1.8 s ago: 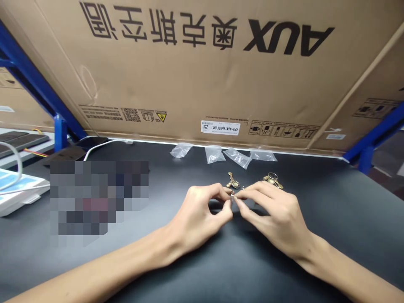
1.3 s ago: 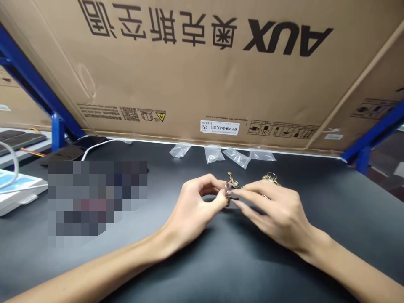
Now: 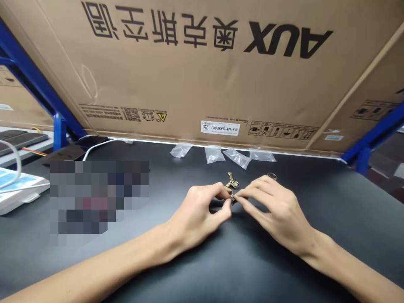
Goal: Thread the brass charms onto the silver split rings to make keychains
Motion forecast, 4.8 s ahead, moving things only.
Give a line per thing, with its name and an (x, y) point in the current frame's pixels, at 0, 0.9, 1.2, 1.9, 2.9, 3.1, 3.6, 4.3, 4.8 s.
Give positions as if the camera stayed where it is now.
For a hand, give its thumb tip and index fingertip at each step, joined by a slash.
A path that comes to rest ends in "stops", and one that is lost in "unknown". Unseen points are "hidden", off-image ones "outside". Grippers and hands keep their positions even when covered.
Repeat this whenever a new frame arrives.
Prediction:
brass charm bunch with silver split ring: (232, 198) (228, 205) (233, 204) (227, 199) (216, 198) (213, 197) (206, 196) stops
brass charm bunch with silver split ring: (271, 177) (271, 177) (271, 177) (271, 177) (248, 195) (250, 195) stops
brass charm bunch with silver split ring: hidden hidden hidden (265, 188) (247, 220) stops
left hand: (229, 203)/(230, 209) (226, 192)/(230, 195) (225, 193)/(227, 195) (227, 188)/(227, 196) (210, 198)/(210, 206) (207, 196)/(208, 203) (198, 173)/(193, 185) (200, 175)/(193, 188) (200, 175)/(193, 189)
right hand: (243, 199)/(239, 199) (241, 203)/(237, 204) (242, 201)/(237, 201) (240, 207)/(233, 208) (242, 195)/(244, 197) (246, 186)/(249, 189) (259, 174)/(274, 186) stops

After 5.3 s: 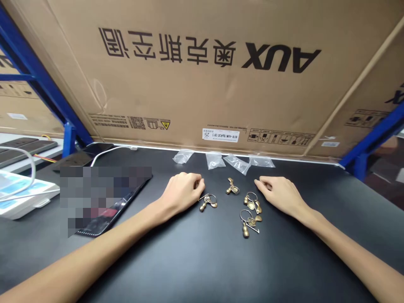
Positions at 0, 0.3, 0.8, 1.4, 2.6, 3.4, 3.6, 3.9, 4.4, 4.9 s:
brass charm bunch with silver split ring: (208, 201) (208, 201) (214, 201) (224, 199) (230, 204) (234, 197) (234, 196) (234, 201) (232, 200) (233, 197)
left hand: (202, 181)/(195, 194) (205, 183)/(201, 190) (215, 199)/(214, 203) (223, 193)/(226, 199) (222, 193)/(232, 194) (233, 193)/(232, 201) (230, 192)/(231, 197) (232, 199)/(232, 197) (229, 195)/(226, 201) (236, 199)/(230, 201)
right hand: (258, 181)/(270, 194) (257, 182)/(270, 194) (257, 182)/(271, 194) (241, 199)/(235, 194) (232, 208)/(229, 214) (244, 201)/(236, 197) (243, 200)/(236, 197) (244, 202)/(236, 199) (242, 203)/(235, 201) (244, 200)/(236, 196)

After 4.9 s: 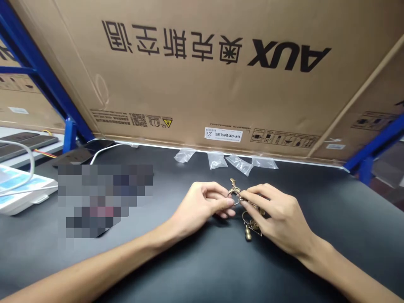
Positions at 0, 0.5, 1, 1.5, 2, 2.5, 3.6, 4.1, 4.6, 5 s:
brass charm bunch with silver split ring: (236, 199) (238, 203) (238, 207) (237, 205) (238, 207) (239, 208) (238, 212) (241, 210) (234, 214) (236, 226)
left hand: (240, 200)/(233, 202) (240, 205)/(240, 214) (236, 211)/(235, 215) (237, 207)/(239, 213) (238, 208)/(237, 215) (239, 211)/(240, 216) (233, 209)/(233, 210) (224, 203)/(230, 204) (228, 200)/(238, 198) (225, 205)/(244, 214)
right hand: (248, 202)/(240, 197) (249, 203)/(239, 200) (251, 205)/(240, 201) (246, 207)/(238, 202) (248, 207)/(238, 203) (249, 206)/(239, 203) (237, 211)/(241, 230) (242, 207)/(244, 227) (235, 214)/(240, 233) (235, 220)/(243, 242)

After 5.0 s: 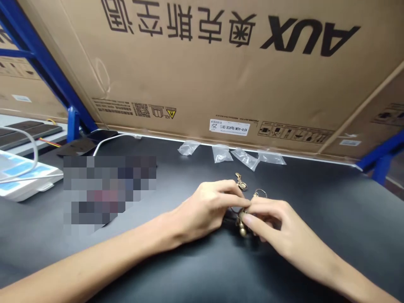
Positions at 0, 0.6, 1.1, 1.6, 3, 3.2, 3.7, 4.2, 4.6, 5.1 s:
brass charm bunch with silver split ring: (259, 195) (259, 195) (259, 195) (259, 195) (252, 197) (246, 198) (247, 202) (250, 195) (248, 197) (245, 198)
left hand: (231, 200)/(251, 209) (235, 206)/(246, 213) (215, 182)/(232, 184) (218, 189)/(226, 191) (241, 196)/(247, 190) (246, 194)/(248, 201) (244, 192)/(252, 195) (248, 192)/(249, 198) (250, 193)/(251, 204) (243, 202)/(241, 205)
right hand: (242, 215)/(249, 239) (241, 223)/(253, 245) (247, 214)/(244, 224) (251, 202)/(243, 194) (262, 190)/(262, 195) (256, 196)/(250, 191) (244, 211)/(232, 203) (251, 198)/(244, 195) (251, 200)/(244, 200) (249, 205)/(244, 206)

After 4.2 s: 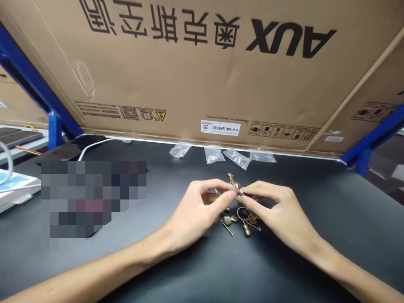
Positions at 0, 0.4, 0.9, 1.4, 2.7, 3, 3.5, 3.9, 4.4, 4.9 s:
brass charm bunch with silver split ring: (239, 196) (236, 198) (234, 199) (242, 216) (257, 188) (252, 188) stops
brass charm bunch with silver split ring: (249, 222) (249, 222) (249, 222) (249, 222) (249, 222) (249, 222) (251, 224) (251, 226) (241, 200) (239, 197)
left hand: (236, 193)/(238, 199) (238, 194)/(240, 205) (232, 203)/(231, 206) (224, 204)/(222, 209) (208, 182)/(214, 187) (206, 188)/(213, 192) (215, 192)/(221, 192) (216, 193)/(223, 192) (238, 197)/(241, 206) (237, 191)/(234, 206)
right hand: (240, 198)/(233, 196) (240, 201)/(234, 201) (239, 205)/(234, 207) (240, 209)/(245, 232) (259, 189)/(257, 194) (254, 196)/(252, 194) (250, 211)/(251, 211) (249, 214)/(255, 218) (243, 200)/(235, 192) (243, 200)/(234, 196)

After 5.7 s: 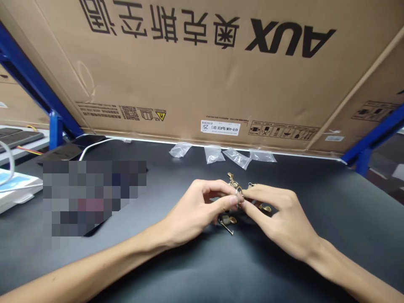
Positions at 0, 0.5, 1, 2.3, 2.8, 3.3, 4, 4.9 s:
brass charm bunch with silver split ring: (241, 197) (242, 200) (243, 199) (242, 212) (232, 209) (236, 220) (253, 203) (245, 210)
small brass charm cluster: (233, 180) (233, 180) (233, 180) (233, 180) (233, 180) (233, 180) (233, 180) (217, 200)
left hand: (241, 199)/(243, 205) (237, 205)/(245, 208) (232, 202)/(241, 204) (226, 205)/(224, 205) (231, 194)/(236, 196) (231, 205)/(243, 202) unknown
right hand: (244, 202)/(236, 205) (243, 202)/(237, 212) (244, 202)/(236, 210) (240, 214)/(252, 238) (237, 210)/(238, 227) (236, 217)/(238, 239) (249, 205)/(248, 198) (240, 186)/(229, 186)

